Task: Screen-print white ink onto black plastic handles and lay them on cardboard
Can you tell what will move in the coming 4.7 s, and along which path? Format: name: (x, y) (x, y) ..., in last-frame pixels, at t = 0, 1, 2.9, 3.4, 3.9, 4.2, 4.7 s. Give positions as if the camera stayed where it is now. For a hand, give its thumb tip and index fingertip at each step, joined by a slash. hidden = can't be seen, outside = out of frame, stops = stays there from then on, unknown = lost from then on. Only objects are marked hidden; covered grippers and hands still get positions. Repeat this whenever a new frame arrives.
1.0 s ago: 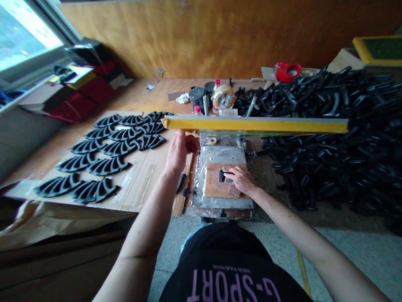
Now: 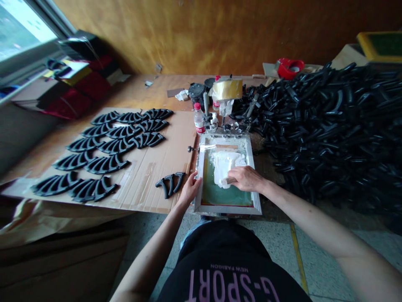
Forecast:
hinged screen-printing frame with yellow edge: (227, 175) (249, 128) (250, 123) (250, 123) (231, 173) (227, 174) (227, 174)
small ink squeegee: (231, 179) (232, 113) (232, 113) (232, 113) (232, 113) (226, 155) (227, 179)
black plastic handle: hidden (229, 173) hidden (157, 192) stops
black plastic handle: hidden hidden (283, 178) (228, 175) hidden hidden hidden
left hand: (202, 179)/(200, 173) (183, 136)/(196, 136) unknown
right hand: (231, 180)/(231, 183) (237, 172)/(240, 172) (275, 176)/(278, 175) (230, 175)/(225, 175) (260, 149)/(257, 143) (225, 159)/(225, 156) (231, 180)/(227, 181)

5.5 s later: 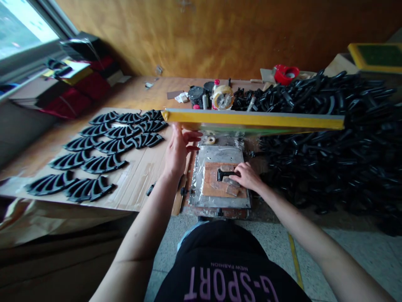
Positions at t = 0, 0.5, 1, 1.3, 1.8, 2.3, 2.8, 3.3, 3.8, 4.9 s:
hinged screen-printing frame with yellow edge: (245, 123) (245, 128) (245, 128) (245, 128) (245, 128) (245, 128) (245, 128) (245, 128) (225, 175) (232, 163)
black plastic handle: (178, 181) (178, 181) (178, 181) (178, 181) (176, 179) (162, 164) (151, 155) stops
black plastic handle: (170, 183) (170, 183) (170, 183) (170, 183) (167, 180) (155, 160) (143, 154) stops
black plastic handle: (163, 186) (163, 186) (163, 186) (163, 186) (158, 183) (148, 158) (135, 154) (134, 157) stops
black plastic handle: (151, 190) (151, 190) (151, 190) (153, 189) (145, 189) (133, 155) (125, 153) (127, 159) stops
black plastic handle: (226, 174) (184, 192) (160, 194) (147, 196) (143, 195) (131, 157) (120, 156) (119, 161) stops
black plastic handle: hidden hidden (271, 163) (226, 175) (225, 174) (225, 174) (225, 174) (224, 174) hidden hidden
left hand: (175, 130)/(192, 132) (183, 186)/(187, 190) unknown
right hand: (235, 171)/(239, 171) (245, 181)/(237, 181) (271, 165)/(268, 164) (234, 175)/(232, 173) (179, 190)/(180, 190) (156, 182)/(158, 175) (156, 183)/(155, 178) (218, 196)/(214, 180) (246, 152)/(247, 141) (250, 132)/(250, 129)

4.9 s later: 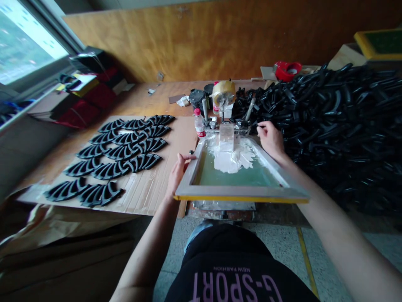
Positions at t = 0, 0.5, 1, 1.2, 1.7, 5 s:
hinged screen-printing frame with yellow edge: (234, 166) (253, 127) (253, 127) (253, 127) (232, 177) (230, 176)
black plastic handle: hidden (209, 186) (176, 185) (176, 188) stops
black plastic handle: hidden hidden (267, 171) (235, 180) hidden (168, 190)
left hand: (182, 155)/(195, 157) (217, 180)/(224, 186) (179, 187)/(174, 189) (176, 163)/(178, 162) (190, 174)/(197, 172) (193, 173)/(198, 170)
right hand: (251, 134)/(252, 130) (223, 184)/(225, 184) (269, 172)/(267, 168) (241, 179)/(236, 174) (251, 174)/(246, 170) unknown

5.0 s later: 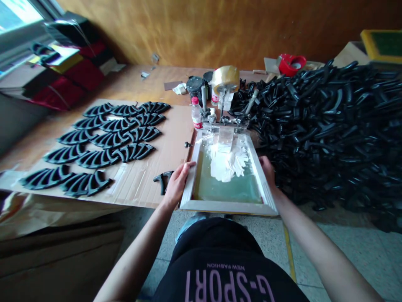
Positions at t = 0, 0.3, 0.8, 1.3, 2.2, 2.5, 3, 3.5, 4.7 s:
hinged screen-printing frame with yellow edge: (227, 170) (222, 170) (223, 171) (234, 154) (241, 119) (241, 119) (241, 119) (242, 119) (224, 171)
small ink squeegee: (225, 139) (222, 153) (222, 182) (225, 127) stops
black plastic handle: hidden hidden hidden hidden (257, 184) (249, 170) (252, 174) (244, 166) hidden
left hand: (188, 165)/(194, 163) (198, 176)/(194, 167) (198, 175)/(195, 168) (173, 139)/(189, 143) (156, 185)/(158, 197) (165, 174)/(162, 183) (189, 127)/(191, 134) (172, 118)/(180, 122) (196, 172)/(194, 164)

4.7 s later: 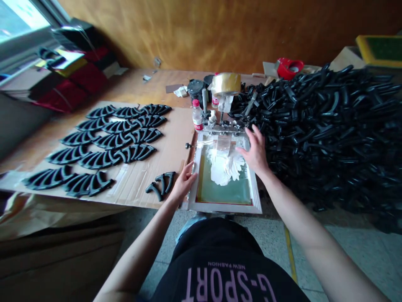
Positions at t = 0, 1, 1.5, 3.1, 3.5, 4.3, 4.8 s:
hinged screen-printing frame with yellow edge: (224, 171) (225, 172) (248, 129) (230, 172) (224, 171) (231, 168) (233, 122)
small ink squeegee: (224, 144) (221, 145) (227, 111) (227, 111) (221, 170) (226, 136) (226, 136)
black plastic handle: hidden hidden (225, 171) (148, 192) stops
left hand: (197, 173)/(195, 165) (195, 170)/(194, 163) (188, 139)/(198, 140) (188, 164)/(194, 163) (197, 178)/(192, 168) (178, 156)/(193, 160) (184, 145)/(198, 145)
right hand: (239, 147)/(243, 134) (222, 152)/(221, 140) (230, 171)/(234, 171) (253, 156)/(249, 155) (225, 170)/(223, 172) (246, 126)/(248, 119) (230, 172)/(234, 173)

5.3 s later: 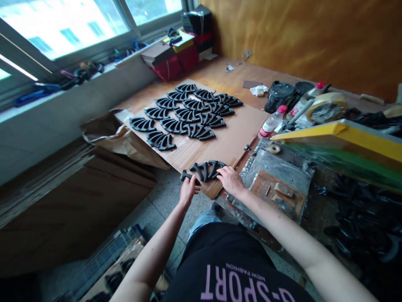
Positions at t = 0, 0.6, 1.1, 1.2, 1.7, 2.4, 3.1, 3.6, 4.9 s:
hinged screen-printing frame with yellow edge: (336, 143) (336, 143) (336, 143) (336, 143) (336, 143) (336, 143) (336, 143) (336, 143) (329, 155)
black plastic handle: (219, 169) (215, 161) (216, 158) (216, 158) (217, 156) (216, 156) (195, 147) (201, 152) (201, 152)
black plastic handle: (212, 169) (209, 161) (211, 158) (211, 159) (212, 157) (210, 154) (191, 143) (195, 149) (195, 149)
black plastic handle: (205, 170) (206, 166) (207, 162) (207, 163) (206, 161) (205, 157) (186, 140) (189, 146) (189, 146)
black plastic handle: (198, 171) (200, 166) (198, 160) (198, 161) (197, 160) (198, 158) (181, 138) (183, 144) (183, 144)
black plastic handle: (189, 177) (190, 164) (188, 159) (188, 159) (188, 161) (189, 159) (175, 137) (179, 144) (179, 144)
left hand: (196, 175)/(197, 180) (197, 169)/(196, 175) (205, 173)/(204, 167) (206, 172)/(205, 167) (205, 171)/(205, 170) (213, 172)/(212, 165) (187, 156)/(187, 148) (217, 173)/(216, 165) (296, 130)/(287, 141)
right hand: (217, 176)/(216, 173) (209, 174)/(211, 172) (210, 174)/(212, 170) (210, 173)/(212, 170) (211, 171)/(212, 169) (215, 169)/(213, 166) (212, 174)/(209, 169) (337, 221)/(323, 210) (277, 197)/(269, 186)

